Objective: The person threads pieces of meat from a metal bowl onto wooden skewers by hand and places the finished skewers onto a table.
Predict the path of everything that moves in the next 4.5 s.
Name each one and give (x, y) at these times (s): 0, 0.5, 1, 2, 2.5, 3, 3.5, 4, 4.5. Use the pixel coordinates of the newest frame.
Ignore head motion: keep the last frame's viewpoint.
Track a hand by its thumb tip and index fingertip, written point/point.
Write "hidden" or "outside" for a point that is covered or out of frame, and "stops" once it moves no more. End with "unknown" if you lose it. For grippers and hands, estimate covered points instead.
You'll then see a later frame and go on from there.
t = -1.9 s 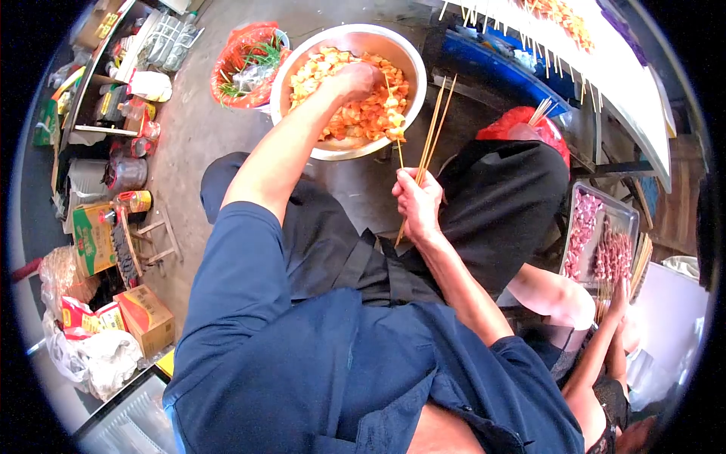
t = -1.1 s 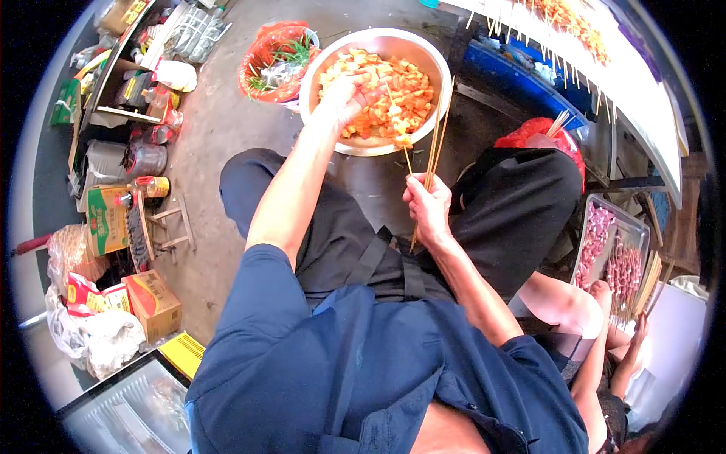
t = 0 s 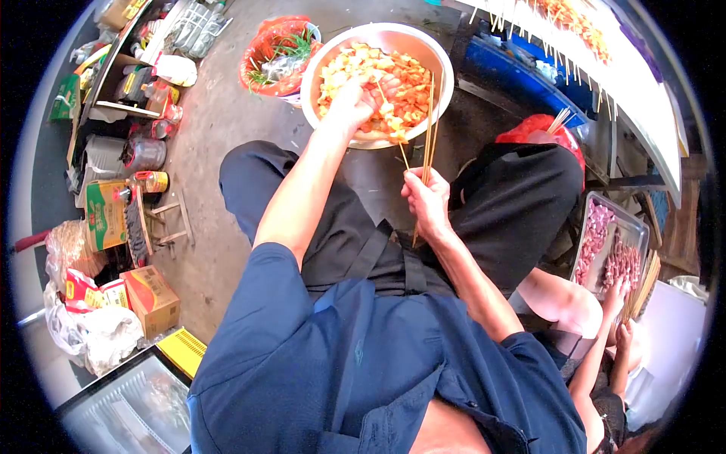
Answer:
left hand: (373, 75)/(380, 69) (365, 69)/(372, 60) (375, 77)/(378, 67) (367, 74)/(365, 66) (370, 72)/(369, 63) (368, 71)/(361, 61) (374, 79)/(370, 73) (382, 89)/(379, 82) (394, 92)/(389, 84)

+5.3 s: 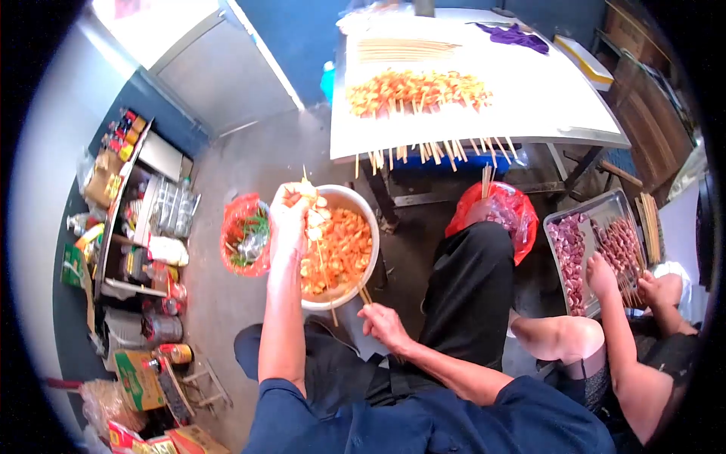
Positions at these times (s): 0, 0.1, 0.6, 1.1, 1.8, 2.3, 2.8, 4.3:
wooden skewer with orange meat: (318, 238) (328, 214) (415, 96) hidden hidden hidden hidden hidden
bunch of bare wooden skewers: (365, 295) (361, 299) (361, 290) (370, 295) (383, 292) (387, 292) (385, 291) (375, 298)
wooden skewer with orange meat: hidden hidden hidden hidden (368, 282) (366, 281) (363, 280) (351, 289)
left hand: (315, 195)/(309, 190) (335, 164)/(330, 159) (442, 63)/(436, 65) (324, 127)/(320, 122) (342, 279)/(344, 276) (348, 288)/(340, 292) (341, 285)/(342, 283) (325, 252)/(338, 249)
right hand: (367, 307)/(361, 318) (365, 310)/(360, 320) (370, 309)/(367, 308) (373, 307)/(370, 310) (378, 305)/(382, 304) (380, 302)/(380, 305) (379, 303)/(379, 305) (370, 310)/(371, 313)

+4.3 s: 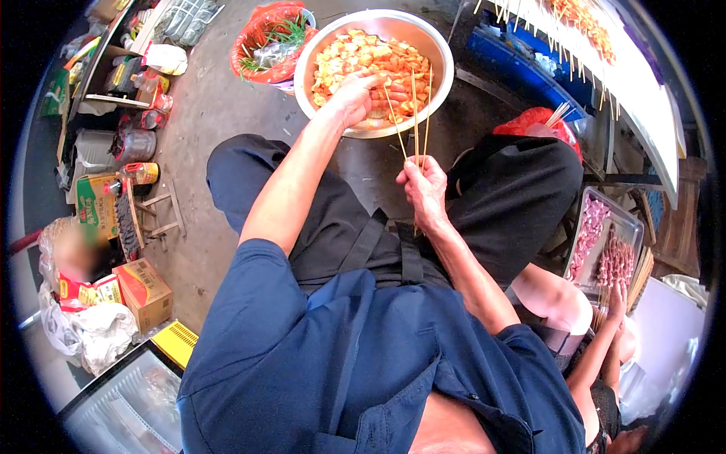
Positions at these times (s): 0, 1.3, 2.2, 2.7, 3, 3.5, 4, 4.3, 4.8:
bunch of bare wooden skewers: (421, 150) (424, 150) (421, 148) (426, 152) (426, 136) (432, 136) (443, 144) (433, 147) (421, 147)
wooden skewer with orange meat: (397, 127) (400, 127) (398, 131) (402, 133) (404, 111) (406, 98) (418, 105) (407, 111) (389, 114)
left hand: (380, 75)/(395, 79) (382, 74)/(386, 71) (383, 81)/(383, 72) (396, 97)/(396, 88) (406, 99)/(398, 97) (370, 73)/(372, 69) (383, 99)/(378, 96) (375, 76)/(377, 77) (365, 63)/(363, 54)
right hand: (409, 161)/(407, 165) (410, 162)/(408, 165) (407, 163)/(405, 166) (410, 163)/(408, 165) (406, 140)/(406, 141) (414, 142)/(413, 144) (425, 155)/(422, 158) (418, 156)/(415, 160) (407, 163)/(405, 166)

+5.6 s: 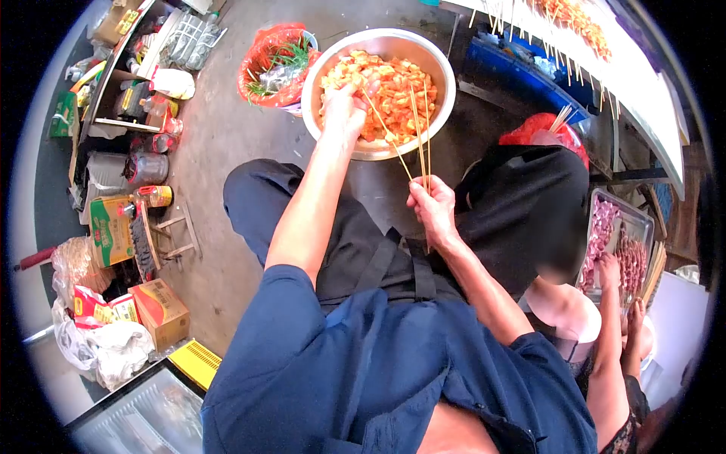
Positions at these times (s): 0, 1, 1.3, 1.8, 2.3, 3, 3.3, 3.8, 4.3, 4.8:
bunch of bare wooden skewers: (424, 165) (427, 167) (427, 169) (435, 166) (448, 157) (444, 164) (433, 164) stops
wooden skewer with orange meat: (389, 137) (395, 139) (397, 143) (410, 130) (422, 118) (418, 127) (400, 131) (391, 134) stops
left hand: (357, 78)/(350, 65) (366, 84)/(360, 72) (377, 93)/(373, 85) (405, 114)/(405, 101) (375, 105)/(376, 101) (381, 111)/(383, 107) (375, 94)/(371, 86) (361, 83)/(357, 69) (356, 77)/(350, 62) (361, 79)/(354, 62)
right hand: (413, 185)/(410, 187) (416, 187)/(414, 191) (415, 191)/(412, 193) (419, 177)/(418, 178) (430, 166)/(428, 169) (428, 174)/(426, 178) (418, 180)/(416, 184) stops

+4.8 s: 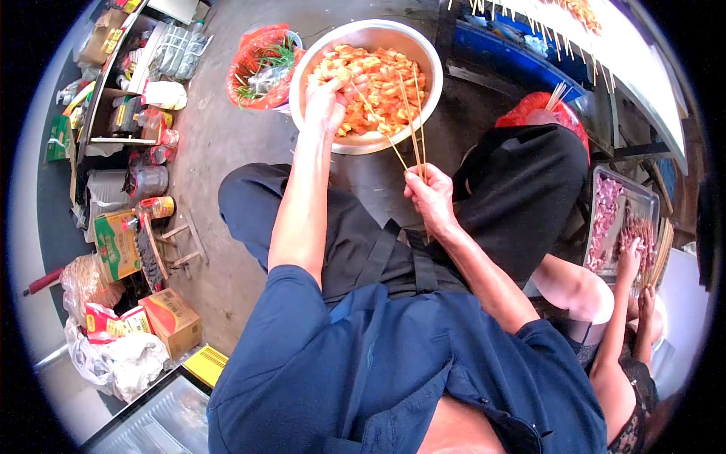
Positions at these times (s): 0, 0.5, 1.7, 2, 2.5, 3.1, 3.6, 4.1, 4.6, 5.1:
bunch of bare wooden skewers: (420, 153) (419, 159) (445, 151) (447, 152) (437, 152) (424, 152) stops
wooden skewer with orange meat: (380, 126) (385, 134) (419, 112) (420, 113) (405, 115) (387, 123) stops
left hand: (343, 73)/(335, 57) (362, 90)/(362, 80) (380, 94)/(377, 87) (393, 100)/(394, 91) (361, 74)/(363, 65) (360, 76)/(361, 60) (353, 73)/(348, 61) (350, 69)/(340, 56) (357, 71)/(344, 55) (350, 70)/(342, 58)
right hand: (407, 173)/(406, 177) (408, 178)/(406, 180) (430, 159)/(429, 163) (430, 161)/(429, 165) (421, 165)/(420, 170) (411, 172)/(410, 175) stops

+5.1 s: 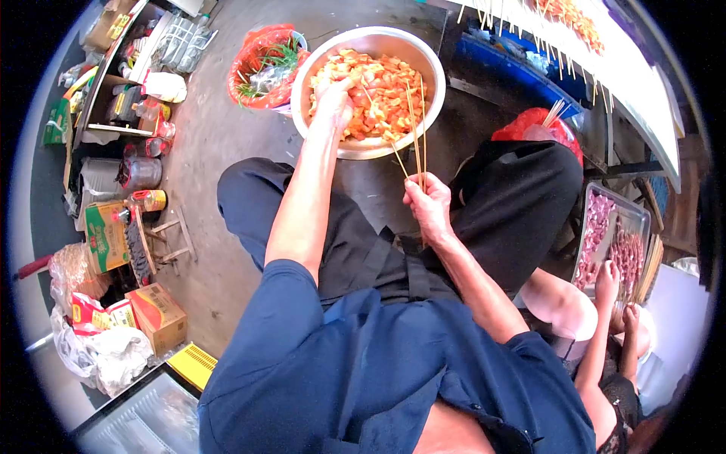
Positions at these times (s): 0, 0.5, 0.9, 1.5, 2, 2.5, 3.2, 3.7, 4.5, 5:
bunch of bare wooden skewers: (421, 162) (421, 167) (428, 164) (417, 156) (421, 157) (411, 158) (421, 155) (440, 162) (434, 163) (423, 163)
wooden skewer with orange meat: (386, 133) (386, 135) (392, 131) (384, 127) (401, 72) outside hidden hidden hidden hidden
single bare wooden skewer: hidden hidden hidden hidden hidden hidden hidden (422, 132) (416, 137) (403, 139)
left hand: (355, 75)/(348, 63) (368, 87)/(367, 80) (378, 99)/(372, 92) (379, 99)/(371, 81) (406, 11)/(402, 9) outside outside (379, 125)/(377, 120) (387, 126)/(384, 124) (377, 99)/(385, 97)
right hand: (408, 182)/(405, 185) (408, 186)/(405, 188) (409, 179)/(409, 181) (403, 179)/(401, 182) (419, 170)/(403, 180) (418, 174)/(407, 174) (417, 174)/(418, 170) (420, 174)/(425, 176) (425, 172)/(421, 176) (415, 174)/(413, 179)

